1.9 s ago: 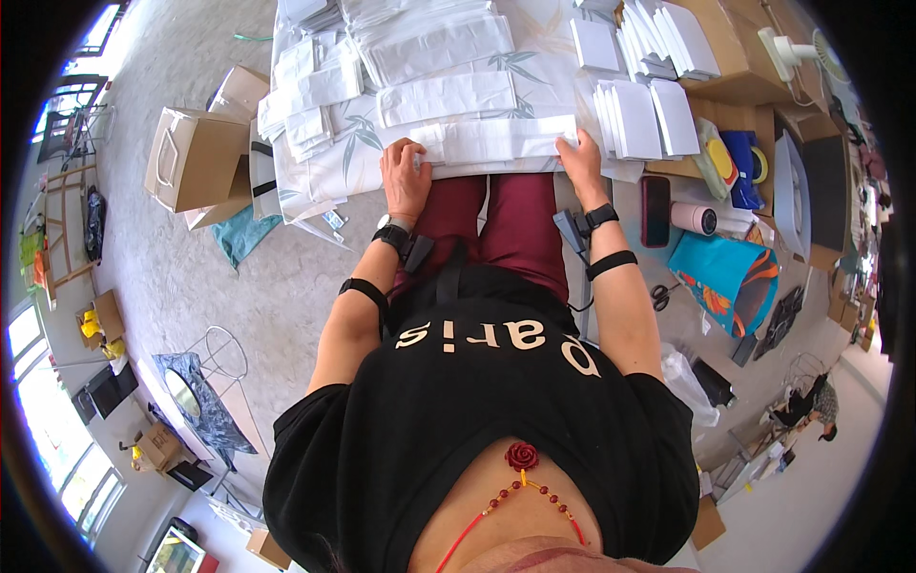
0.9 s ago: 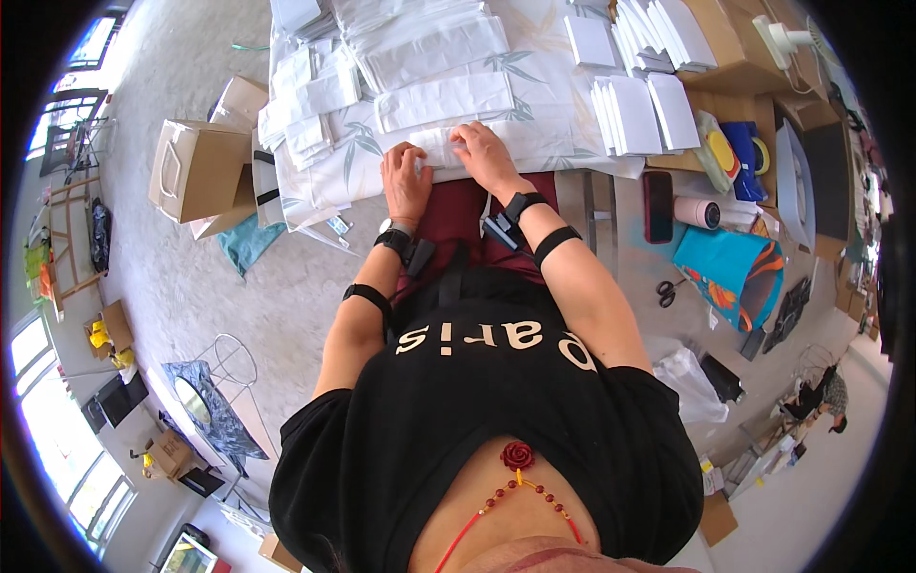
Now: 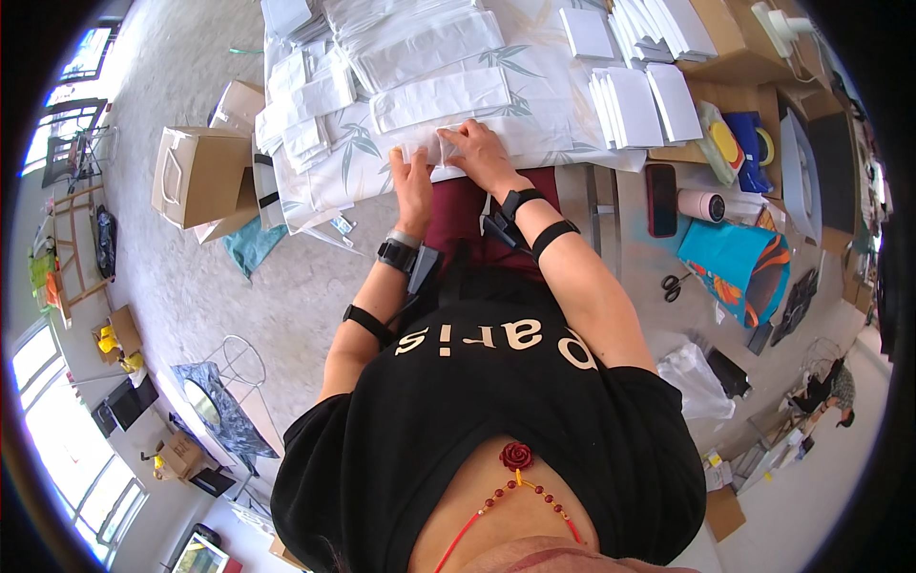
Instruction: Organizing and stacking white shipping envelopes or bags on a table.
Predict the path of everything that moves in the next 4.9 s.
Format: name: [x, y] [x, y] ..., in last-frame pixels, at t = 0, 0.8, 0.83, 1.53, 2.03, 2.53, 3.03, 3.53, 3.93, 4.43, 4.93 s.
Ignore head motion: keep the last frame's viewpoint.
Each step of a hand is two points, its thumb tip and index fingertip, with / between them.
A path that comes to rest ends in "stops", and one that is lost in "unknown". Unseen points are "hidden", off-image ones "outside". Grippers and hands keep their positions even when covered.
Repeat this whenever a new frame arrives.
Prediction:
white plastic bag strip: [442, 149] [481, 139] [482, 138] [475, 138] [485, 142] [475, 143] [472, 147] [466, 141] [457, 144] [499, 140] [499, 140]
white plastic bag strip: [439, 97] [439, 97] [439, 97] [439, 97] [439, 97] [439, 97] [438, 99] [445, 93] [361, 81] [399, 115] [412, 117]
left hand: [419, 148]/[414, 144] [472, 144]/[454, 136] [473, 144]/[456, 136] [456, 145]/[435, 117] [490, 179]/[472, 131] [468, 126]/[466, 111] [477, 95]/[471, 93] [448, 81]/[446, 81] [352, 86]/[358, 83] [396, 125]/[395, 122] [410, 132]/[403, 128]
right hand: [449, 161]/[441, 134] [494, 134]/[498, 121] [499, 128]/[504, 120] [503, 138]/[510, 120] [508, 134]/[513, 118] [486, 146]/[483, 131] [484, 147]/[480, 133] [482, 148]/[480, 134] [474, 139]/[472, 125] [407, 132]/[411, 113] [413, 136]/[419, 120]

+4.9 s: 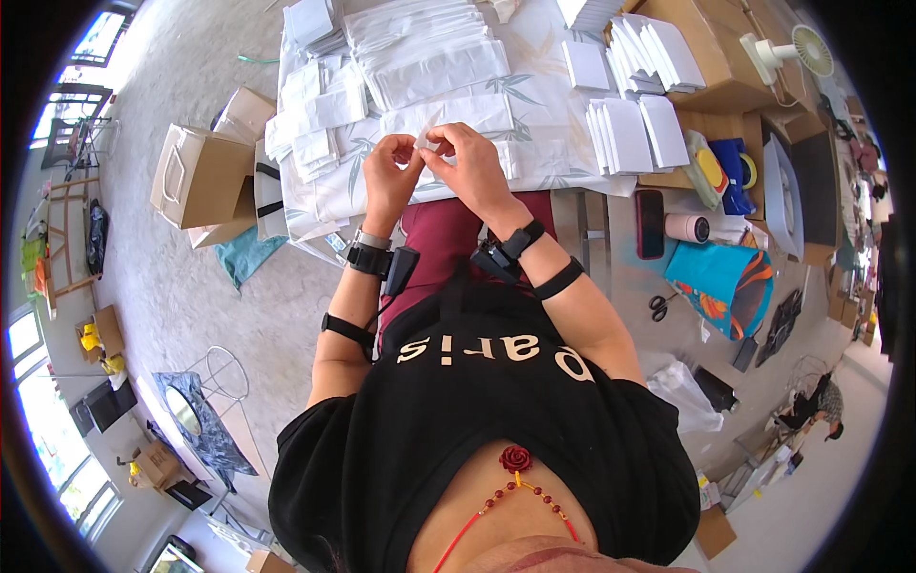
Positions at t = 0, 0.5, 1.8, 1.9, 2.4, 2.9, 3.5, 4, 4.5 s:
white plastic bag strip: [424, 135] [424, 139] [423, 164] [431, 164] [449, 162] [439, 167] [443, 166] [469, 162] [464, 166]
left hand: [420, 149]/[413, 145] [421, 147]/[415, 141] [327, 174]/[322, 173] [353, 170]/[337, 173] [410, 176]/[379, 156] [389, 184]/[358, 174] [391, 182]/[362, 171] [474, 180]/[457, 143] [526, 191]/[506, 146]
right hand: [425, 152]/[432, 137] [433, 143]/[435, 137] [513, 160]/[509, 160] [516, 160]/[513, 162] [518, 158]/[519, 162] [505, 167]/[516, 159] [506, 170]/[518, 160] [537, 161]/[550, 152] [555, 158]/[563, 157]

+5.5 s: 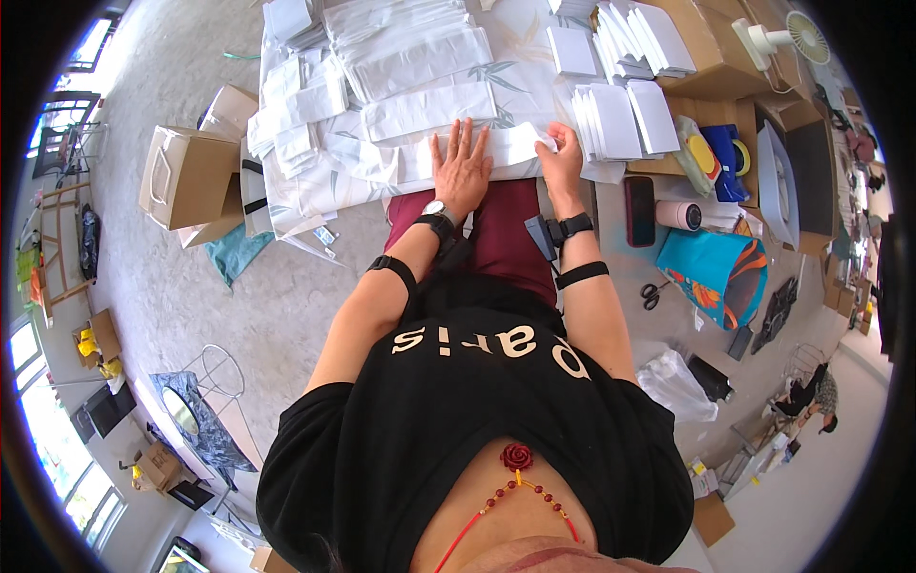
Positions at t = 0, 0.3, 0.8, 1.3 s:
left hand: [489, 159]/[485, 127] [490, 161]/[487, 129] [457, 136]/[459, 130] [440, 141]/[437, 145]
right hand: [538, 142]/[551, 124] [533, 140]/[546, 118] [480, 141]/[479, 115] [477, 159]/[483, 131]

